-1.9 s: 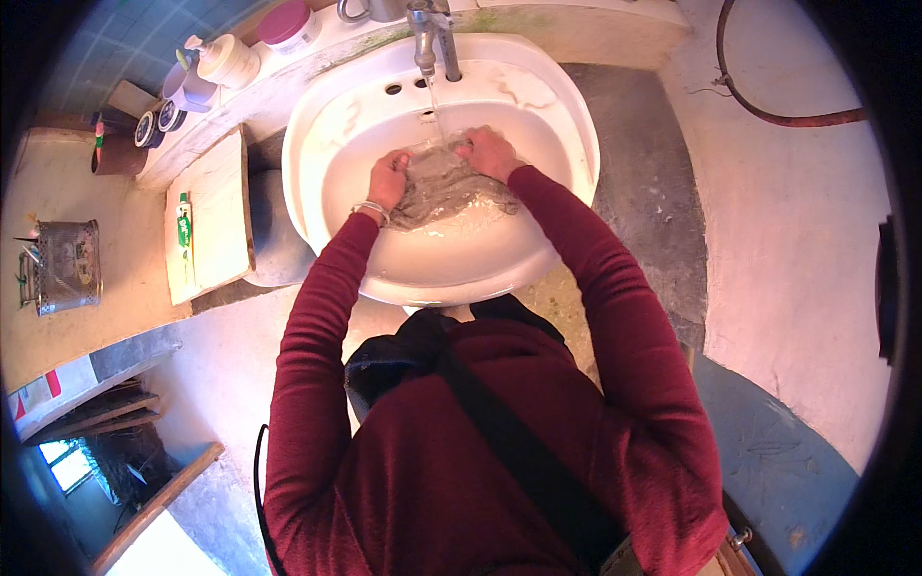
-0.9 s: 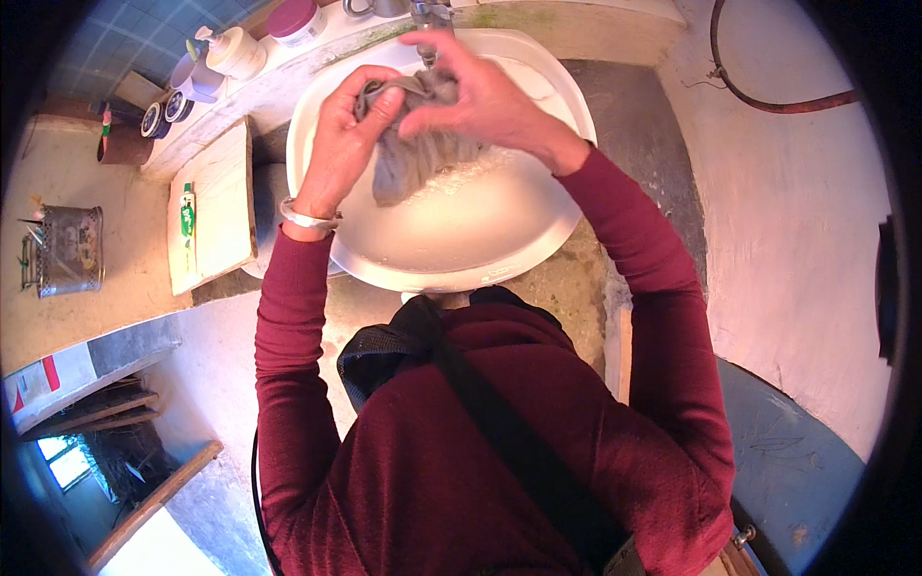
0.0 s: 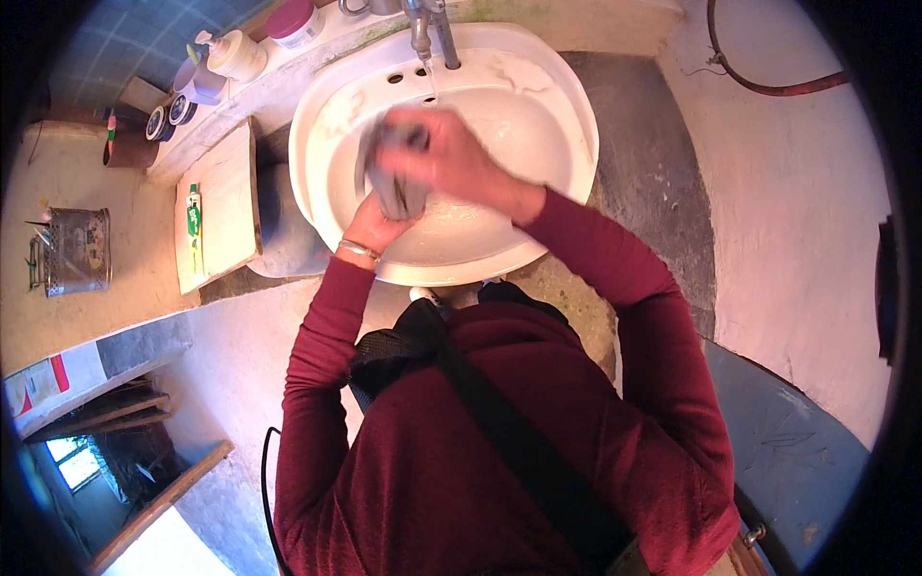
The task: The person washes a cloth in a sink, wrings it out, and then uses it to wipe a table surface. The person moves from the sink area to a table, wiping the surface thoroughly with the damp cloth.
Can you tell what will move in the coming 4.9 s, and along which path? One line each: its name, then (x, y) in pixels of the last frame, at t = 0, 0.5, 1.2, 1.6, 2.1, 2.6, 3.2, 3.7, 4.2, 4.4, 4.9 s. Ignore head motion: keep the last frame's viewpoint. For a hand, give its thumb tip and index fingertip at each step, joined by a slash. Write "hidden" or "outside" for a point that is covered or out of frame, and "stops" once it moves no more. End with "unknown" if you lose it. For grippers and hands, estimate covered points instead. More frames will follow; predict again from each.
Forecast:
grey cloth: (396, 166) (385, 210) (418, 157) (443, 121) (422, 152) (448, 140) (406, 157) (441, 146) (453, 178) (453, 183) (461, 189)
left hand: (388, 178)/(412, 172) (364, 178)/(399, 179) (395, 133)/(424, 129) (453, 146)/(435, 132) (401, 123)/(433, 141) (431, 134)/(417, 131) (402, 121)/(426, 122) (428, 132)/(435, 118) (486, 219)/(497, 220) (494, 227)/(491, 223) (511, 225)/(505, 223)
right hand: (385, 160)/(377, 151) (441, 154)/(451, 153) (463, 94)/(433, 107) (435, 85)/(442, 82) (405, 155)/(397, 141) (449, 117)/(446, 113) (429, 173)/(405, 158) (440, 106)/(424, 102) (422, 171)/(418, 179) (430, 178)/(427, 184) (437, 180)/(434, 185)

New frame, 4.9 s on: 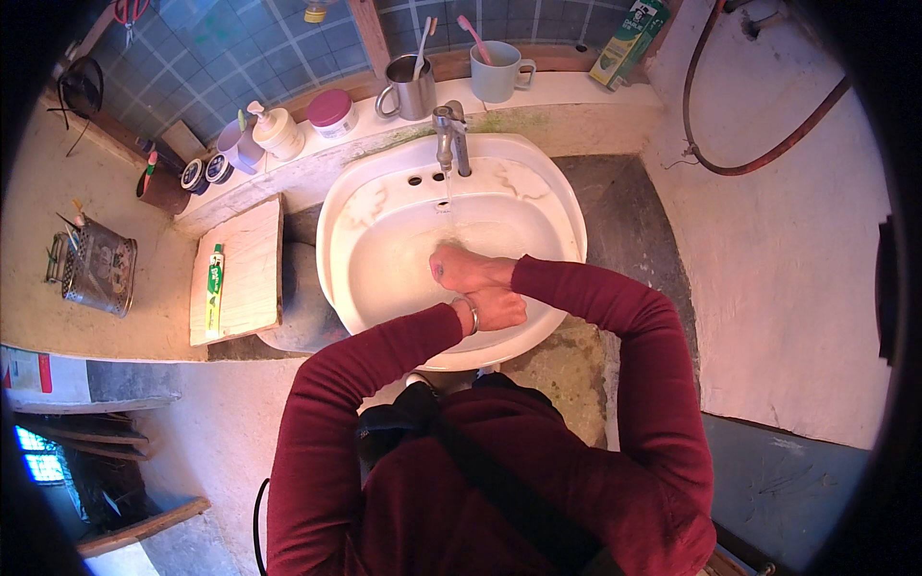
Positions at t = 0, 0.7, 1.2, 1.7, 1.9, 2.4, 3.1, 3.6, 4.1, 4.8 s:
grey cloth: (464, 285) (417, 280) (370, 275) (356, 290) (366, 286) (361, 289) (359, 300) (381, 292) (428, 321) (431, 320)
left hand: (507, 317)/(502, 315) (513, 311)/(516, 307) (381, 268)/(392, 269) (336, 269)/(347, 272) (347, 266)/(360, 267) (340, 268)/(352, 269) (336, 279)/(348, 281) (358, 265)/(365, 260) (417, 341)/(411, 311) (433, 347)/(423, 326)
right hand: (444, 277)/(440, 280) (435, 276)/(433, 276) (463, 152)/(482, 114) (432, 124)/(424, 93) (421, 121)/(428, 90) (456, 247)/(461, 247) (453, 244)/(460, 245) (442, 286)/(435, 246) (454, 310)/(457, 292) (444, 326)/(449, 276)

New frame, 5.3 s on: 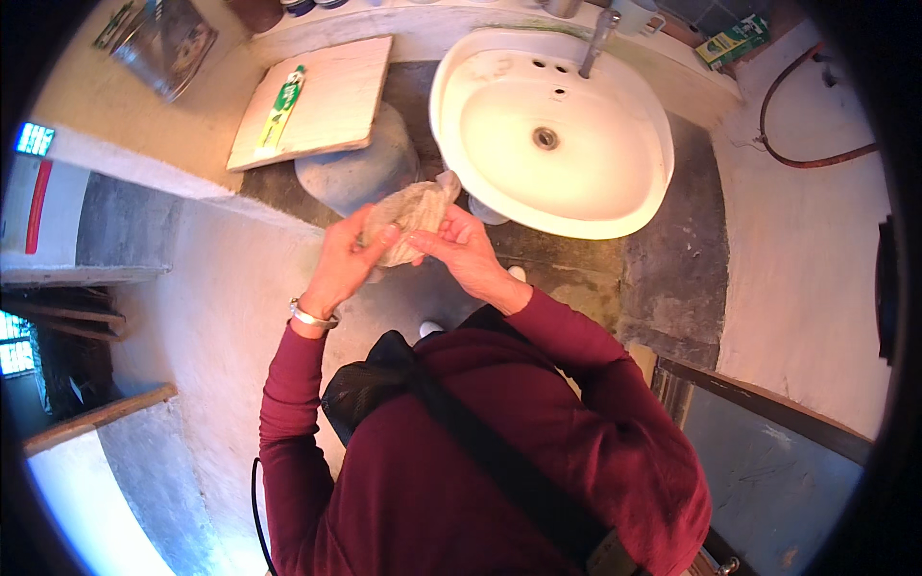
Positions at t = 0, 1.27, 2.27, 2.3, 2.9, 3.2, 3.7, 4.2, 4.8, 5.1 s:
grey cloth: (408, 219) (170, 286) (125, 287) (127, 282) (116, 191) (120, 168) (128, 128) (124, 97) stops
left hand: (393, 227)/(390, 214) (171, 299)/(163, 281) (119, 309)/(119, 303) (118, 303)/(119, 296) (114, 225)/(118, 222) (108, 191)/(108, 187) (120, 141)/(123, 151) (111, 109)/(120, 106) (110, 89)/(115, 84) (115, 86)/(121, 81)
right hand: (412, 238)/(409, 208) (173, 289)/(173, 289) (117, 260)/(119, 258) (118, 257)/(121, 256) (104, 160)/(107, 166) (114, 147)/(119, 147) (127, 106)/(129, 111) (119, 80)/(119, 85) (109, 78)/(105, 87) (117, 77)/(118, 81)

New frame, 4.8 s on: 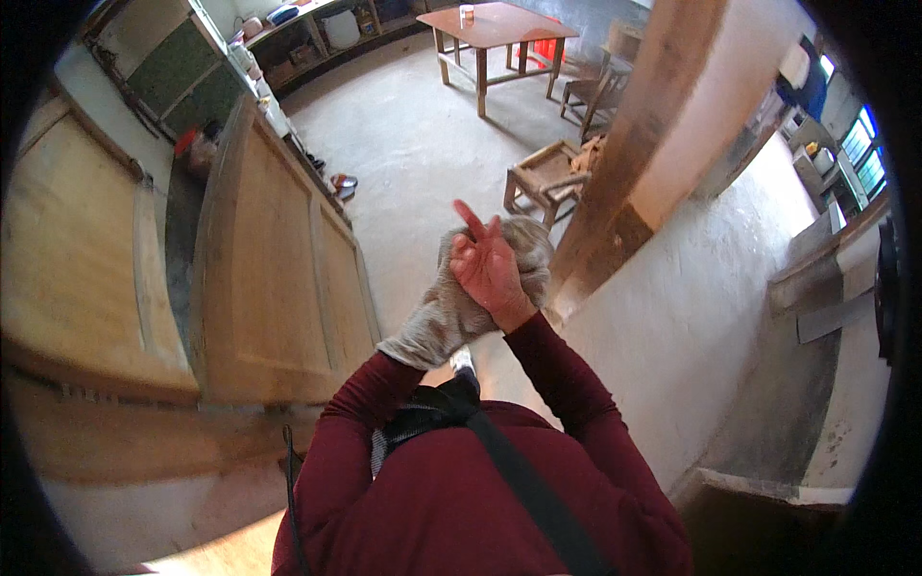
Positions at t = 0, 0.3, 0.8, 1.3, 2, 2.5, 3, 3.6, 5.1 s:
grey cloth: (461, 295) (450, 227) (429, 120) (456, 73) (478, 24) (483, 27) (544, 33) (481, 42) (495, 30)
left hand: (457, 241)/(479, 231) (459, 187)/(478, 187) (427, 98)/(434, 96) (493, 68)/(505, 45) (496, 10)/(507, 12) (504, 12)/(511, 7) (480, 49)/(481, 43) (459, 56)/(453, 57) (469, 53)/(453, 48)
right hand: (494, 223)/(453, 215) (476, 149)/(468, 152) (445, 89)/(444, 87) (455, 80)/(469, 72) (478, 37)/(487, 35) (487, 39)/(489, 32) (533, 38)/(531, 33) (468, 46)/(466, 42) (490, 32)/(489, 30)

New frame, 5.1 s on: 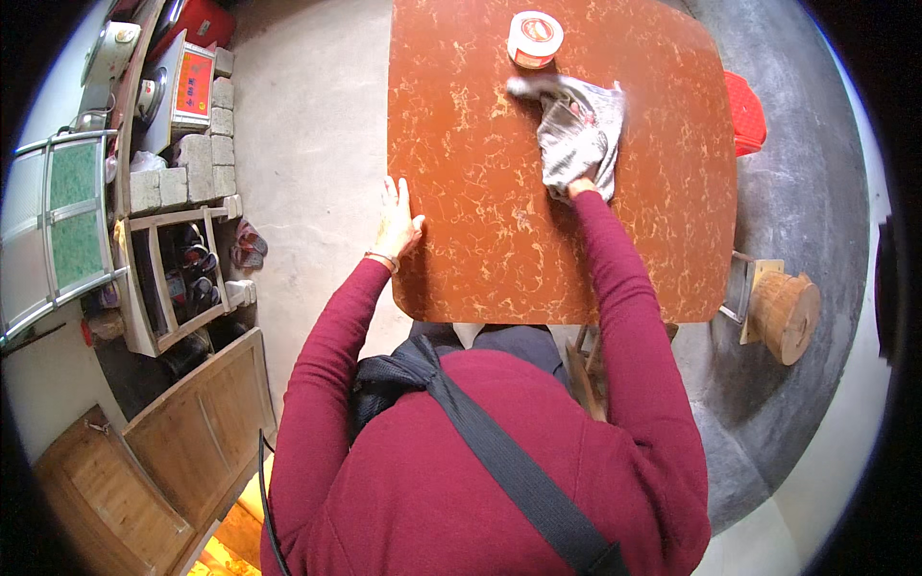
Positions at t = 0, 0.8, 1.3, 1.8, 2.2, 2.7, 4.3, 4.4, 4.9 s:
grey cloth: (576, 132) (655, 199) (456, 253) (608, 254) (657, 279) (697, 280) (617, 138) (590, 194) (691, 137)
left hand: (426, 218)/(399, 179) (413, 238)/(394, 176) (413, 210)/(400, 181) (434, 216)/(410, 170) (501, 192)/(478, 134) (518, 206)/(491, 135) (530, 217)/(497, 142) (519, 215)/(494, 143) (533, 215)/(499, 140)
right hand: (557, 133)/(567, 117) (637, 191)/(656, 176) (433, 300)/(426, 272) (584, 253)/(609, 237) (645, 269)/(666, 260) (684, 278)/(703, 267) (576, 162)/(591, 127) (558, 234)/(562, 188) (665, 121)/(684, 110)

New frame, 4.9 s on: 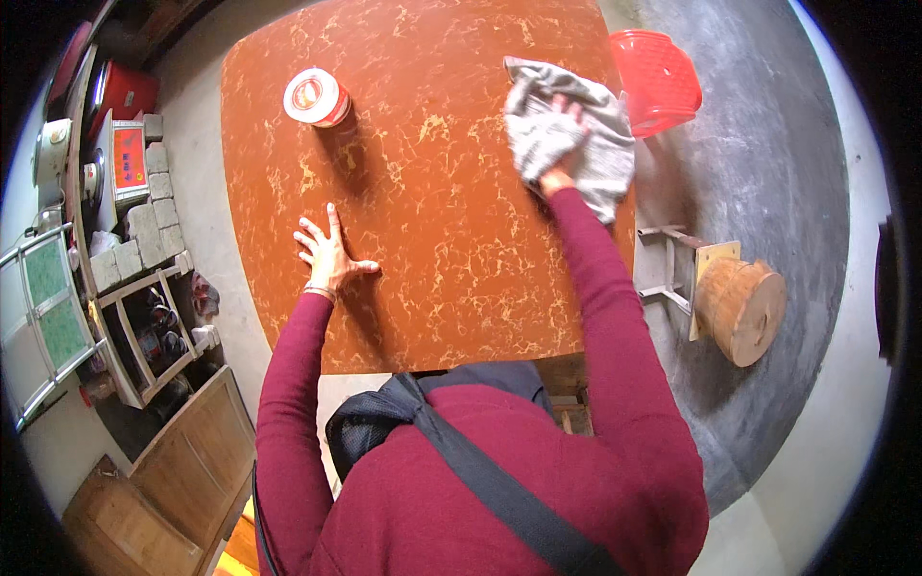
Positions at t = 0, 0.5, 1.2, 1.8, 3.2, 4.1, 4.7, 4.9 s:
grey cloth: (571, 132) (471, 241) (432, 269) (402, 163) (388, 320) (535, 310) (316, 323) (302, 304)
left hand: (376, 268)/(326, 204) (374, 268)/(326, 204) (366, 260)/(324, 204) (359, 243)/(307, 206) (287, 308)/(263, 296) (307, 337)/(278, 328) (266, 373)/(255, 359) (252, 379)/(243, 365)
right hand: (530, 122)/(559, 100) (529, 237)/(505, 228) (449, 284)/(426, 277) (393, 174)/(402, 150) (406, 342)/(395, 326) (490, 320)/(493, 299) (300, 354)/(288, 332) (275, 302)/(271, 279)

